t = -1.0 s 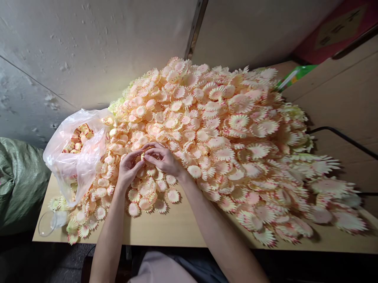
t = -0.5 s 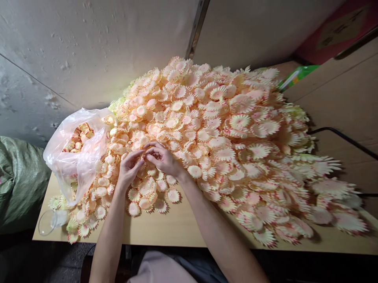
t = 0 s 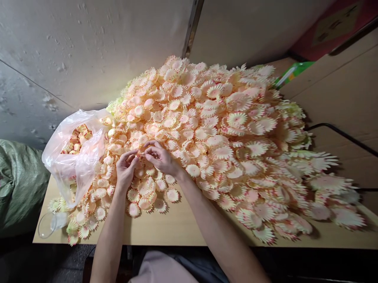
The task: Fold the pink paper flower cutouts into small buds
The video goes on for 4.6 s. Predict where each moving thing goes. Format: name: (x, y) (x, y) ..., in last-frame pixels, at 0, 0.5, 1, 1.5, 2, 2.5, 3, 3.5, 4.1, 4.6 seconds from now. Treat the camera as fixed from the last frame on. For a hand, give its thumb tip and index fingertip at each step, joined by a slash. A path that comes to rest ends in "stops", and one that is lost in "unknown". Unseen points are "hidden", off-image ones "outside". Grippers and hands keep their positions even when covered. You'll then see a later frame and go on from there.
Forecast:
right hand: (146, 156)/(145, 158) (144, 154)/(144, 159) (143, 157)/(145, 161) (143, 161)/(148, 164) (147, 152)/(155, 155) (143, 156)/(144, 158) (144, 159)/(146, 162) (146, 166)/(148, 168) (146, 168)/(148, 170) (142, 156)/(146, 161)

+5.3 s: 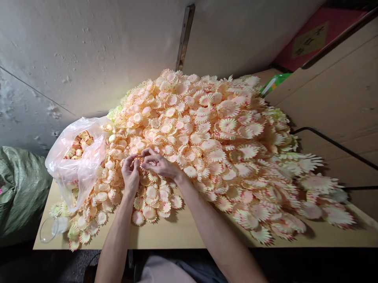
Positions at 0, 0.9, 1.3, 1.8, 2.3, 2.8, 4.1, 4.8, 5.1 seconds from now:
right hand: (141, 166)/(147, 171) (141, 164)/(144, 165) (141, 163)/(145, 166) (148, 158)/(150, 150) (145, 163)/(144, 163) (146, 164)/(144, 163) (146, 163)/(146, 160) stops

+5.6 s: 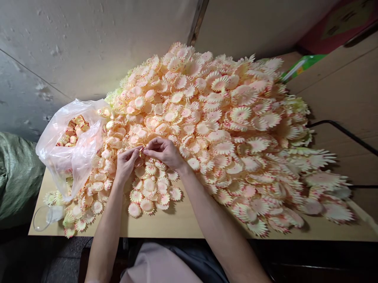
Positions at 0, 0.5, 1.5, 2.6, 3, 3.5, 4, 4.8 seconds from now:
small stack of pink paper flower cutouts: (142, 149) (142, 150) (143, 150) (144, 151) (141, 152) (138, 152) (142, 147) (127, 150)
left hand: (139, 151)/(142, 148) (140, 152)/(142, 148) (141, 152)/(142, 148) (142, 154)/(142, 154) (135, 150)/(136, 152) (134, 149)/(134, 151) (139, 153)/(138, 152) (119, 145)/(125, 148)
right hand: (145, 154)/(148, 151) (143, 158)/(146, 150) (144, 156)/(147, 150) (148, 153)/(152, 151) (148, 153)/(151, 150) (147, 153)/(141, 154) (144, 152)/(146, 148) (142, 160)/(138, 162)

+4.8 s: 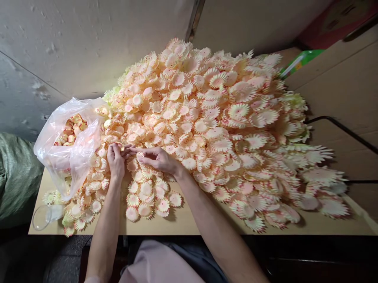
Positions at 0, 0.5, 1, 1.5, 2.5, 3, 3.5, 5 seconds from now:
small stack of pink paper flower cutouts: (126, 149) (126, 149) (125, 145) (123, 146) (140, 152) (136, 151) (135, 151) (135, 155)
left hand: (117, 144)/(123, 147) (124, 147)/(123, 144) (118, 146)/(123, 141) (118, 147)/(119, 141) (145, 163)/(139, 147) (139, 155)/(138, 147) (136, 155)/(139, 156) (137, 158)/(139, 148)
right hand: (140, 159)/(136, 161) (141, 152)/(142, 152) (138, 178)/(136, 144) (134, 186)/(129, 164) (143, 157)/(146, 147) (145, 148)/(144, 146) (145, 147)/(145, 147) (148, 149)/(138, 149)

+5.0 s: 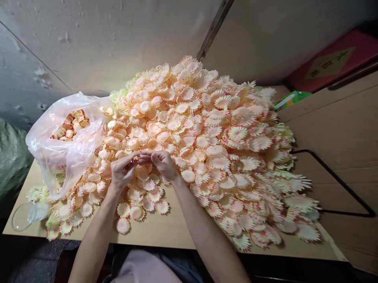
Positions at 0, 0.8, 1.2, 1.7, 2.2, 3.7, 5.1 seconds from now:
small stack of pink paper flower cutouts: (136, 159) (145, 164) (144, 162) (145, 161) (138, 159) (143, 157) (144, 158)
left hand: (138, 162)/(141, 153) (148, 169)/(149, 157) (141, 164)/(147, 157) (149, 171)/(149, 154) (140, 162)/(141, 154) (144, 166)/(143, 153) (144, 165)/(142, 154)
right hand: (151, 155)/(140, 154) (147, 161)/(141, 163) (145, 164)/(139, 155) (145, 163)/(140, 160) (158, 146)/(152, 147) (150, 159)/(153, 156) (150, 158)/(156, 155)

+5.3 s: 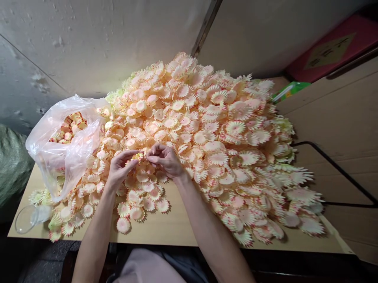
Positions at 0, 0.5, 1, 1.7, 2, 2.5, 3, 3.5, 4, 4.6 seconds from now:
left hand: (138, 161)/(137, 153) (142, 167)/(140, 157) (142, 167)/(140, 156) (142, 167)/(141, 156) stops
right hand: (149, 159)/(155, 155) (145, 161)/(148, 156) stops

